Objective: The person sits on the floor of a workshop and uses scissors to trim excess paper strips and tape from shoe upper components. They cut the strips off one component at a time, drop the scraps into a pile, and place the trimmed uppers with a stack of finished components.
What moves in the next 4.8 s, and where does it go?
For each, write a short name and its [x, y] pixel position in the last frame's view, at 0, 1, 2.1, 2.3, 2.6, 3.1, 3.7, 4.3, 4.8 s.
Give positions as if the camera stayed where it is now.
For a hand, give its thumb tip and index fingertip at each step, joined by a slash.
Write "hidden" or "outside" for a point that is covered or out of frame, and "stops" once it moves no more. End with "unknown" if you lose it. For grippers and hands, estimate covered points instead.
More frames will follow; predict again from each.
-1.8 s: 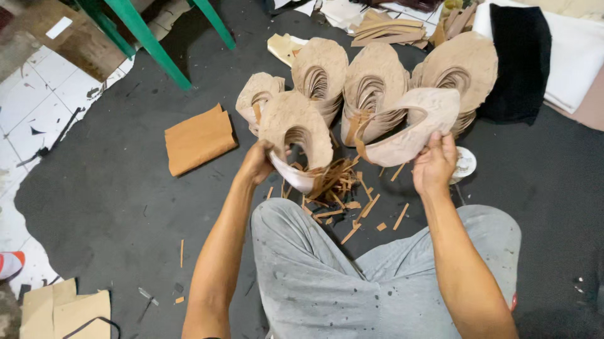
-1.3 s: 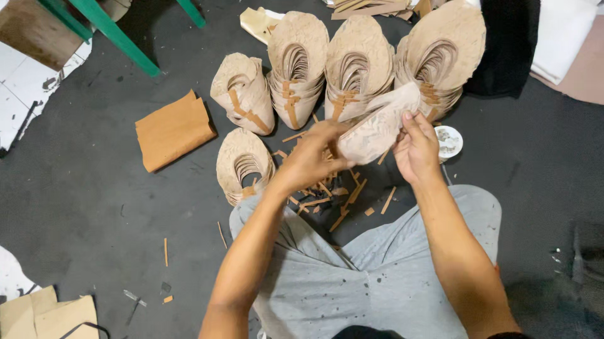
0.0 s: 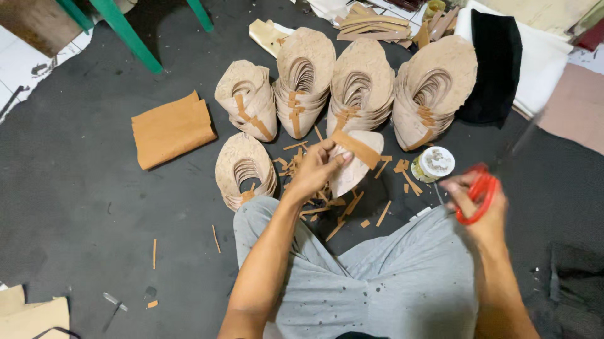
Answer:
red-handled scissors: [491, 174] [387, 171] [368, 175] [367, 176] [366, 179] [373, 180] [380, 182] [380, 185] [385, 189]
beige shoe upper with tan strip: [356, 158] [313, 146] [325, 150] [322, 150] [318, 149] [319, 156] [327, 160] [333, 166] [332, 165]
left hand: [349, 156]/[350, 153] [309, 142]/[307, 134] [330, 149]/[324, 138] [329, 149]/[322, 139] [323, 150]/[311, 131] [314, 160]/[312, 146] [330, 174]/[330, 152] [334, 176]/[336, 155] [332, 173]/[337, 159]
right hand: [456, 190]/[461, 187] [372, 183]/[385, 177] [356, 191]/[380, 178] [356, 193]/[379, 181] [358, 192]/[375, 188] [363, 199]/[379, 175] [375, 207]/[391, 172] [377, 211]/[396, 176] [384, 215]/[402, 185]

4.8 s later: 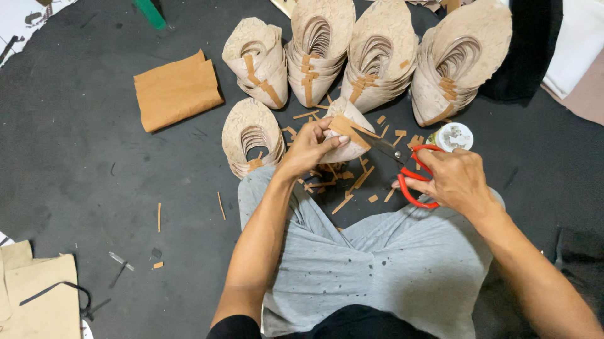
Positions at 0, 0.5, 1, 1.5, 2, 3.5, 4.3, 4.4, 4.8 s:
red-handled scissors: [401, 159] [397, 158] [412, 142] [387, 124] [419, 150] [404, 159] [397, 156] [398, 156] [404, 154]
beige shoe upper with tan strip: [346, 132] [345, 130] [356, 128] [371, 166] [343, 120] [361, 138] [362, 138] [363, 138] [362, 133]
left hand: [346, 140]/[352, 125] [349, 144]/[357, 133] [356, 144]/[359, 127] [370, 164]/[368, 140] [336, 123]/[336, 111] [352, 140]/[356, 133] [355, 143]/[359, 136] [355, 144]/[359, 137] [351, 141]/[354, 132]
right hand: [398, 186]/[420, 156] [396, 186]/[419, 158] [395, 155]/[407, 149] [378, 156]/[383, 142] [402, 169]/[422, 156] [404, 183]/[429, 157] [402, 182]/[422, 155] [402, 181]/[424, 156] [404, 180]/[426, 151]

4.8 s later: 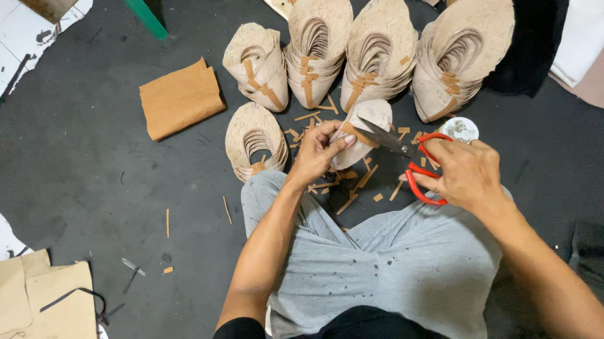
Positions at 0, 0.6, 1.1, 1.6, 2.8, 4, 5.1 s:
red-handled scissors: [406, 152] [428, 134] [420, 125] [445, 128] [410, 136] [402, 139] [396, 88]
small stack of beige shoe uppers: [256, 142] [256, 142] [256, 142] [256, 142] [256, 142] [256, 142] [236, 159]
beige shoe upper with tan strip: [362, 133] [357, 135] [365, 160] [294, 57] [257, 72] stops
beige shoe upper with tan strip: hidden hidden hidden hidden [255, 134] [221, 137] [329, 111]
left hand: [352, 141]/[355, 132] [348, 138]/[351, 124] [362, 147]/[362, 116] [291, 53]/[285, 15] [264, 142]/[258, 152] [204, 117]/[198, 114] [231, 140]/[214, 130]
right hand: [407, 178]/[428, 148] [405, 146]/[411, 145] [386, 159]/[394, 145] [410, 138]/[418, 134] [388, 146]/[395, 143] [381, 144]/[387, 142] [355, 120]/[371, 103]

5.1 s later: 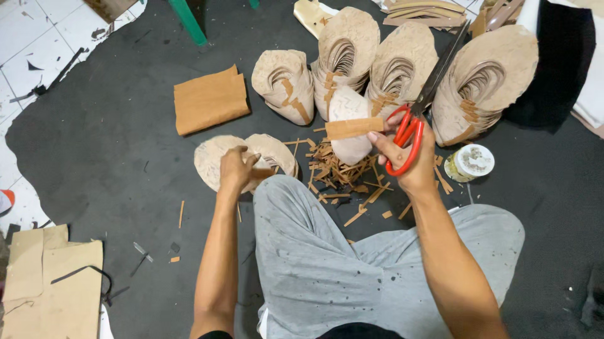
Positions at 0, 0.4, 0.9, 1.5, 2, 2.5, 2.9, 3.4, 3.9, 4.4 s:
red-handled scissors: [416, 111] [439, 131] [415, 182] [427, 188] [444, 197] [432, 191] [433, 194] [428, 191] [429, 191] [445, 182]
beige shoe upper with tan strip: [350, 126] [360, 132] [359, 148] [359, 146] [366, 157] [374, 171] [377, 161] [372, 161] [373, 164] [381, 158]
beige shoe upper with tan strip: [236, 163] [256, 159] stops
left hand: [253, 145]/[238, 134] [363, 133]/[367, 123] [362, 151]/[364, 139] [357, 152]/[353, 134] [361, 162]/[366, 150] [372, 177]/[377, 160] [375, 177]/[381, 161] [379, 179]/[385, 172] stops
right hand: [374, 137]/[391, 123] [414, 143]/[435, 139] [401, 203]/[430, 183] [414, 200]/[421, 206] [433, 223]/[459, 194] [433, 216]/[453, 182] [431, 222]/[456, 192] [425, 221]/[452, 186] [432, 219]/[453, 188] [426, 195]/[442, 188]

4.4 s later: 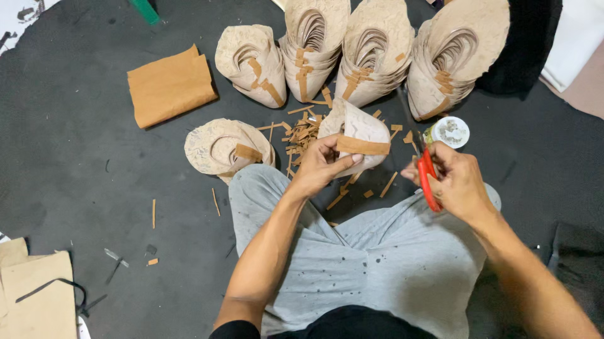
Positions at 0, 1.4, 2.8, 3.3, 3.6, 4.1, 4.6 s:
red-handled scissors: [422, 158] [419, 156] [419, 170] [421, 173] [415, 170] [411, 169] [407, 167]
beige shoe upper with tan strip: [357, 137] [336, 129] [353, 155] [355, 157] [360, 149] [357, 148] [357, 153]
left hand: [358, 159]/[362, 147] [339, 140]/[342, 130] [352, 166]/[358, 138] [349, 158]/[353, 146] [349, 159]/[353, 149] [351, 159]/[354, 151] [354, 161]/[358, 152]
right hand: [403, 173]/[419, 165] [407, 179]/[429, 163] [431, 195]/[445, 162] [430, 200]/[451, 170] [423, 199]/[443, 167] [421, 195]/[438, 167] [415, 194]/[431, 161]

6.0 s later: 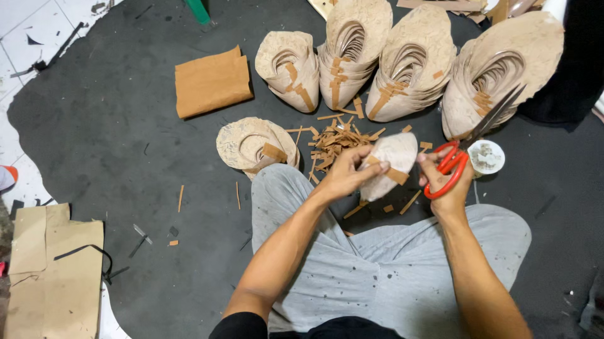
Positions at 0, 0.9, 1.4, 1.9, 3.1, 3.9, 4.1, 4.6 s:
red-handled scissors: [464, 144] [441, 166] [447, 159] [432, 161] [427, 162] [400, 169] [402, 162] [401, 163]
beige shoe upper with tan strip: [389, 167] [379, 199] outside [159, 51] stops
beige shoe upper with tan strip: [255, 145] [255, 145] [255, 145] [255, 145] [352, 135] [357, 127] [357, 129] [353, 132]
left hand: [385, 168]/[386, 162] [398, 203]/[399, 174] [279, 8]/[272, 3] [295, 68]/[286, 50] [347, 123]/[350, 113] [364, 129]/[359, 115] stops
right hand: [422, 157]/[438, 156] [406, 182]/[408, 178] [417, 169]/[424, 166] [406, 172]/[413, 169] [417, 171]/[419, 174] [389, 184]/[414, 166] [393, 183]/[418, 165] [390, 180]/[415, 175]

